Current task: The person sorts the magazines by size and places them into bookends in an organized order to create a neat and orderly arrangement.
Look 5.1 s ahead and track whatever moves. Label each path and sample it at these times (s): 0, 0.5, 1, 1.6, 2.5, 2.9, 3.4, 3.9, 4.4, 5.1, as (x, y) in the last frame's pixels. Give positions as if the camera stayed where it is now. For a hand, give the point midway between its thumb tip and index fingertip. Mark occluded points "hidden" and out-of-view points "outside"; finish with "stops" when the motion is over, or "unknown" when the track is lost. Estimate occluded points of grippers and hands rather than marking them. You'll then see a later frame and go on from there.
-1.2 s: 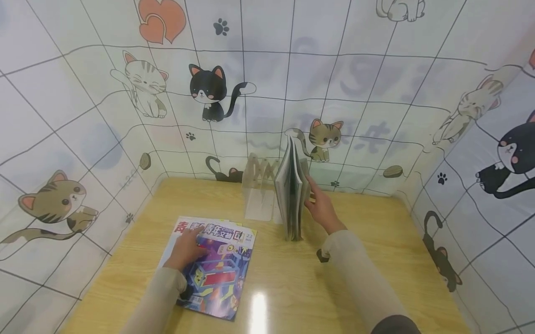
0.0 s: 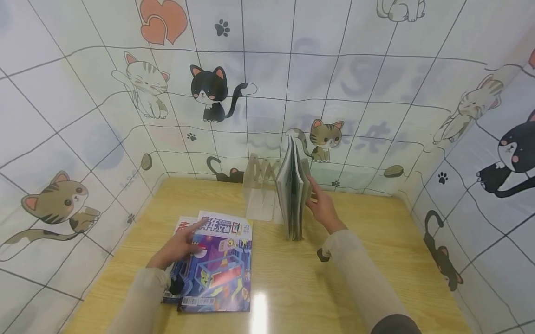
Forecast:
purple illustrated magazine: (220, 262) (226, 250) (231, 240) (235, 231) (239, 211) (240, 204) (242, 199) (242, 194) (244, 190) (245, 186)
left hand: (209, 234) (212, 226) (217, 219) (222, 214) (226, 202) (227, 198) (229, 198) (234, 196) (237, 196) (241, 191)

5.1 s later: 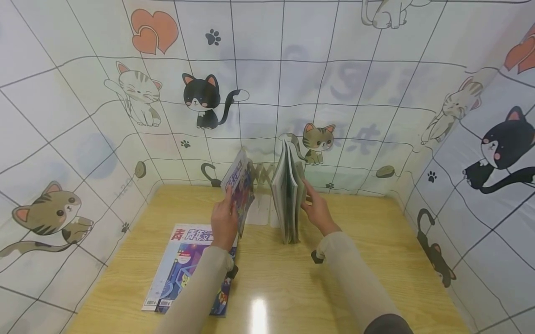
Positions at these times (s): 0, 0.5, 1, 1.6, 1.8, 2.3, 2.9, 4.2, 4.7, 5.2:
purple illustrated magazine: (190, 263) (190, 263) (190, 263) (190, 263) (190, 263) (190, 263) (190, 263) (203, 275) (201, 280) (200, 282)
left hand: (235, 195) (236, 191) (238, 191) (239, 198) (239, 201) (226, 213) (209, 227) (198, 242) (194, 245) (190, 245)

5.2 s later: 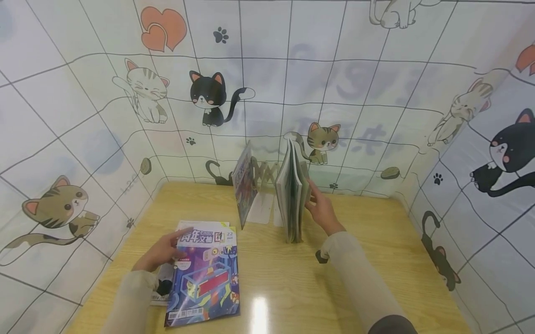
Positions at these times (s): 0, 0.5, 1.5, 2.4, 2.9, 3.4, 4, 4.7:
purple illustrated magazine: (206, 276) (203, 274) (212, 268) (227, 263) (241, 253) (256, 250) (264, 250) (267, 246)
left hand: (194, 242) (192, 238) (201, 229) (208, 221) (211, 217) (216, 215) (220, 209) (224, 208)

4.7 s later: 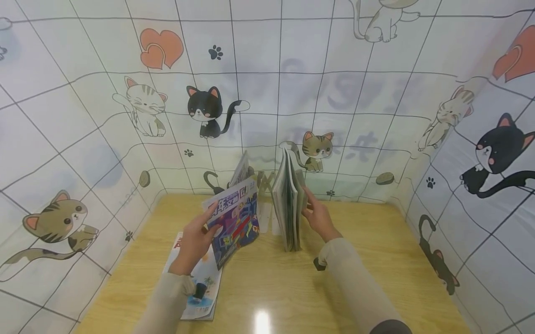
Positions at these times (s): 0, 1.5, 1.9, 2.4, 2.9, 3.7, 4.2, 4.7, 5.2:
purple illustrated magazine: (234, 221) (240, 211) (242, 206) (243, 204) (243, 201) (244, 198) stops
left hand: (221, 216) (231, 209) (233, 206) (234, 204) (233, 202) (235, 197) (235, 195) (235, 196) (235, 201)

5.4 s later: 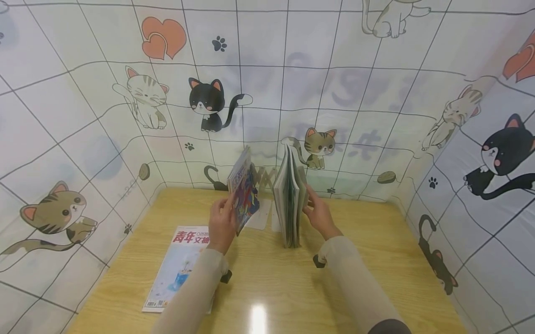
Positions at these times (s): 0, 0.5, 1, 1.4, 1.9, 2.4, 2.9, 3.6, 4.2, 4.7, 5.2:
pale blue magazine with red title: (181, 265) (181, 265) (181, 265) (181, 265) (181, 265) (181, 265) (200, 265) (194, 270) (194, 273) (191, 269) (194, 262)
left hand: (235, 201) (227, 212) (213, 220) (205, 225) (199, 232) (191, 238) (190, 242) (186, 250) (179, 253) (176, 246) (175, 238)

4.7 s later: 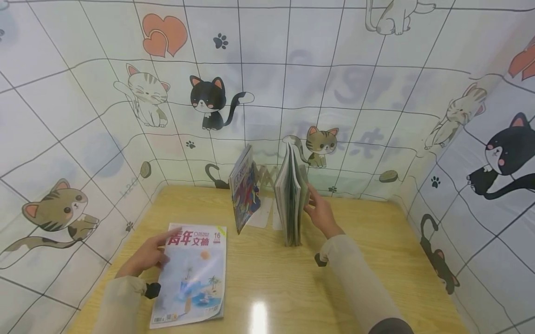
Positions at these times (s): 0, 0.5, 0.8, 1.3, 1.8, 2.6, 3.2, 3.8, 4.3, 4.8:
pale blue magazine with red title: (192, 273) (192, 265) (196, 261) (205, 249) (214, 238) (227, 223) (233, 213) (238, 204) (243, 200) (243, 194)
left hand: (177, 244) (176, 236) (178, 232) (185, 225) (192, 218) (206, 212) (214, 210) (222, 206) (228, 203) (229, 198)

